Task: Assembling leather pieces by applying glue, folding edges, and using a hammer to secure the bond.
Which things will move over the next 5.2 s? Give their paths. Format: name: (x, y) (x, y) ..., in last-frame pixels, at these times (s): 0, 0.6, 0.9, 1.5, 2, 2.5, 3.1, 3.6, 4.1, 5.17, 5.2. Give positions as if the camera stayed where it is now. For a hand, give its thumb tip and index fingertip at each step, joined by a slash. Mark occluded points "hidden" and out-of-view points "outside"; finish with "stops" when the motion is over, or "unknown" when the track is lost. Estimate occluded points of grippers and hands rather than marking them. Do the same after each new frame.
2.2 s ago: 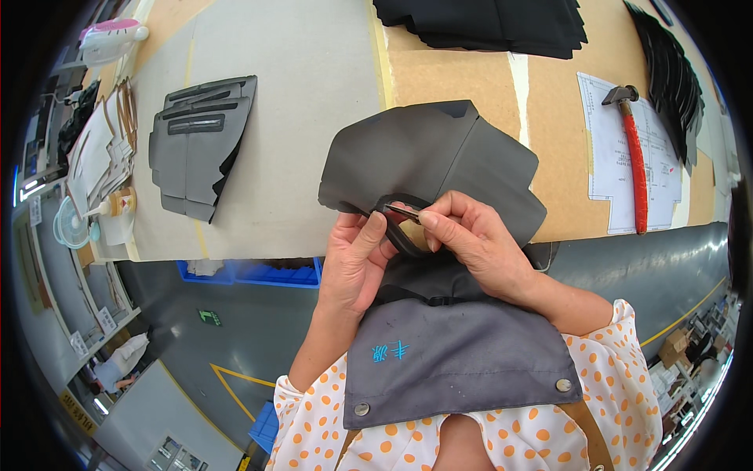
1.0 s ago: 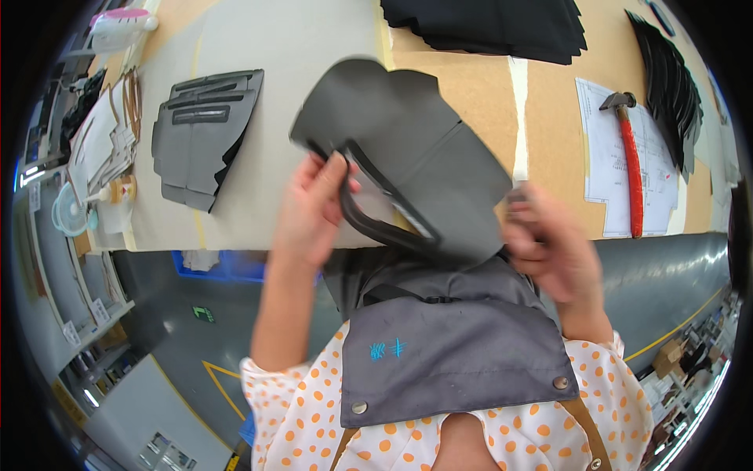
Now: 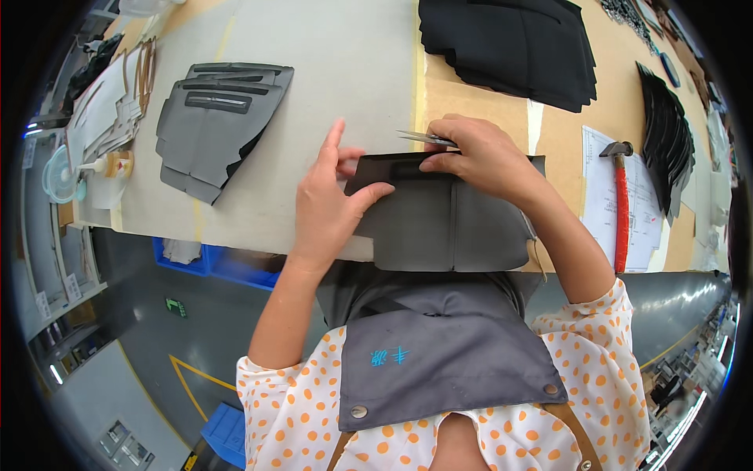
gray leather panel with slot: (445, 212) (446, 219) (449, 225) (449, 228) (449, 225) (452, 226) (452, 227) (452, 227) hidden (453, 229) (453, 228)
metal thread snips: (431, 140) (433, 156) (432, 161) (434, 170) (439, 211) (436, 214) (436, 212) (437, 211) (438, 211) (452, 202) (452, 199)
left hand: (385, 180)/(342, 122) (391, 201)/(395, 191) (398, 205)/(398, 205) (391, 207)/(395, 206) (391, 202)/(399, 201) (396, 204)/(402, 205) (401, 204)/(406, 205) (403, 204)/(410, 205) unknown
right hand: (427, 163)/(442, 149) (427, 173)/(442, 169) (427, 174)/(439, 168) (426, 179)/(433, 168) (451, 216)/(446, 220) (448, 214)/(448, 225) (446, 213)/(447, 220) (447, 212)/(450, 221) (448, 213)/(451, 220) (432, 212)/(441, 198) (432, 213)/(441, 199)

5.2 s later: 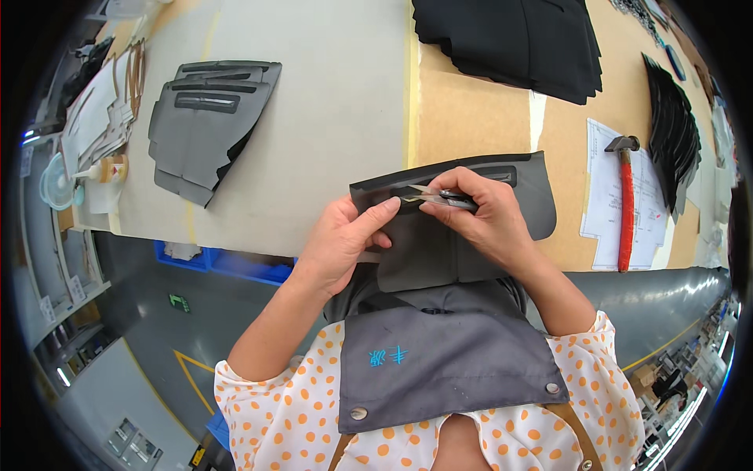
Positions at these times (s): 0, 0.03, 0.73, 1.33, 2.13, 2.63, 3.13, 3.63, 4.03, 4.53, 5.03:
metal thread snips: (447, 198) (446, 195) (457, 220) (480, 201) (466, 202) (464, 204) (465, 207) (464, 210) (463, 209) (528, 186) (575, 169)
left hand: (391, 199)/(402, 199) (390, 198)/(401, 199) (403, 193)/(411, 198) (408, 199)/(420, 198) (414, 206)/(424, 204) (418, 207)/(428, 204) (423, 212)/(432, 202) (423, 215)/(431, 205) (421, 213)/(431, 205) (401, 196)/(409, 191) (403, 189)/(408, 183)
right hand: (425, 210)/(435, 194) (426, 210)/(435, 194) (442, 229)/(452, 212) (480, 209)/(484, 200) (465, 206)/(476, 207) (466, 207)/(478, 209) (468, 209)/(480, 209) (467, 210)/(478, 210) (466, 212)/(478, 209) (524, 182)/(523, 184) (453, 181)/(449, 142)

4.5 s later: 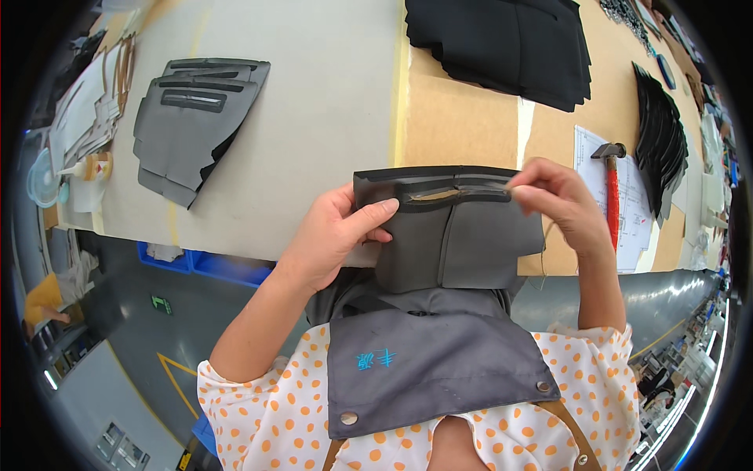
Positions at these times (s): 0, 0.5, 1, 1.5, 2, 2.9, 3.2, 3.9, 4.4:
gray leather panel with slot: (448, 230) (450, 226) (443, 227) (440, 224) (434, 228) (430, 227) stops
metal thread snips: (521, 194) (567, 179) stops
left hand: (394, 200)/(401, 195) (396, 193)/(401, 187) (392, 193)/(408, 188) (360, 173)/(348, 144) (387, 199)/(375, 185) (362, 179)/(358, 182) (357, 181)/(353, 188) (351, 183)/(342, 186) (356, 175)/(338, 161)
right hand: (517, 190)/(516, 192) (447, 186)/(444, 147) (420, 200)/(421, 190) (414, 184)/(413, 186) (401, 189)/(398, 191) (405, 208)/(387, 187) stops

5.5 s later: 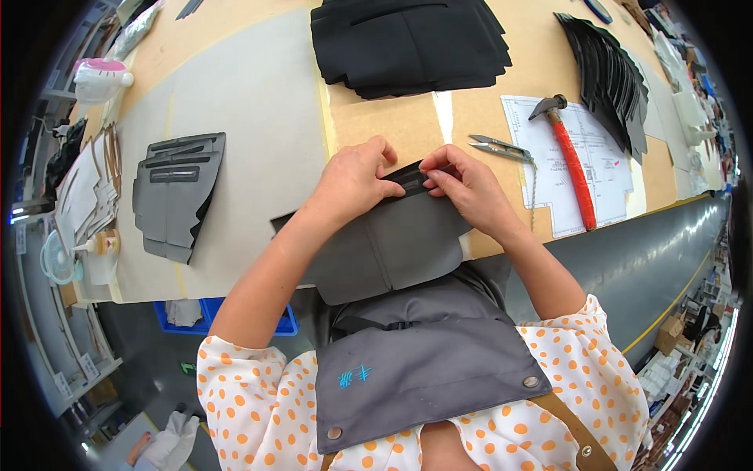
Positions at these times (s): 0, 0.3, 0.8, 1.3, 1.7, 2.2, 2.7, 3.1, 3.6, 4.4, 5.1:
gray leather panel with slot: (376, 238) (369, 236) (365, 232) (374, 226) (374, 226) (375, 225) (375, 225) (378, 225) (379, 222) (376, 236) (379, 243)
left hand: (396, 187)/(387, 155) (388, 194)/(384, 186) (388, 192)/(386, 191) (388, 197)/(383, 178) (395, 224)/(394, 207) (398, 228)/(397, 209) (399, 228)/(398, 210) (396, 227)/(396, 208) (392, 217)/(392, 202) (330, 205)/(321, 197) (339, 200)/(338, 205)
right hand: (432, 172)/(425, 169) (413, 176)/(409, 171) (405, 187)/(407, 178) (412, 174)/(419, 169) (416, 168)/(424, 166) (418, 168)/(428, 166) (420, 167)/(429, 163) (419, 161)/(433, 148) (412, 158)/(423, 145) (392, 224)/(387, 209) (369, 213)/(376, 202)

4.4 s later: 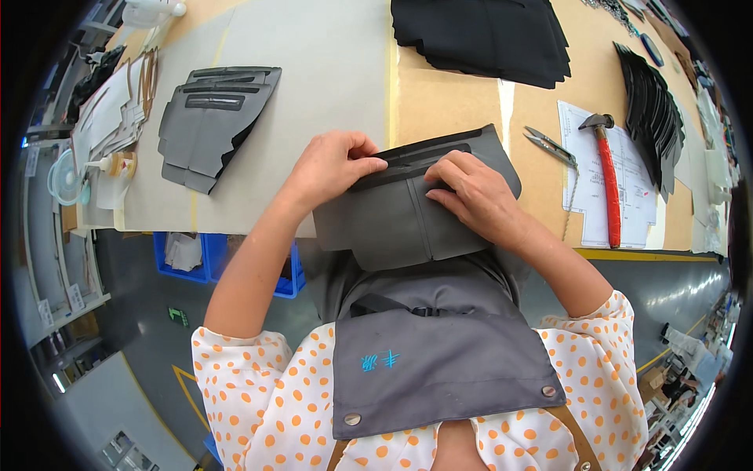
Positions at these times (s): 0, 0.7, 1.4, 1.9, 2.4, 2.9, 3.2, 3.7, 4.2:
left hand: (375, 162)/(366, 153) (385, 159)/(381, 165) (394, 189)/(393, 172) (392, 206)/(394, 187) (369, 206)/(369, 177) (369, 209)/(369, 178) (370, 210)/(372, 179) (370, 212)/(372, 181) (354, 201)/(364, 172)
right hand: (434, 194)/(433, 178) (415, 177)/(423, 168) (433, 189)/(437, 172) (455, 198)/(465, 181) (401, 177)/(401, 169) (392, 174)/(382, 166) (395, 177)/(381, 166) (408, 188)/(378, 167) (403, 189)/(378, 166)

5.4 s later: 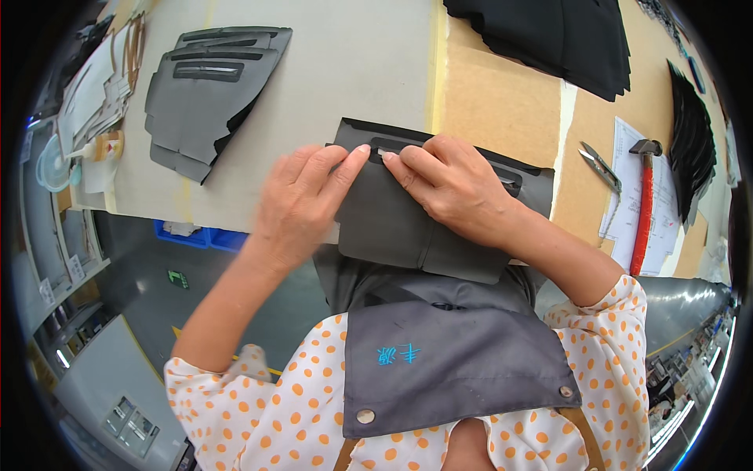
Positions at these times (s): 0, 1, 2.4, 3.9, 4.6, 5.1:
left hand: (333, 185)/(373, 152) (361, 195)/(392, 161) (385, 204)/(407, 167) (398, 211)/(424, 171) (397, 213)/(429, 177) (395, 212)/(433, 180)
right hand: (419, 185)/(395, 156) (442, 183)/(411, 161) (457, 188)/(424, 166) (466, 182)/(458, 169) (478, 200)/(451, 176) (475, 204)/(452, 178)

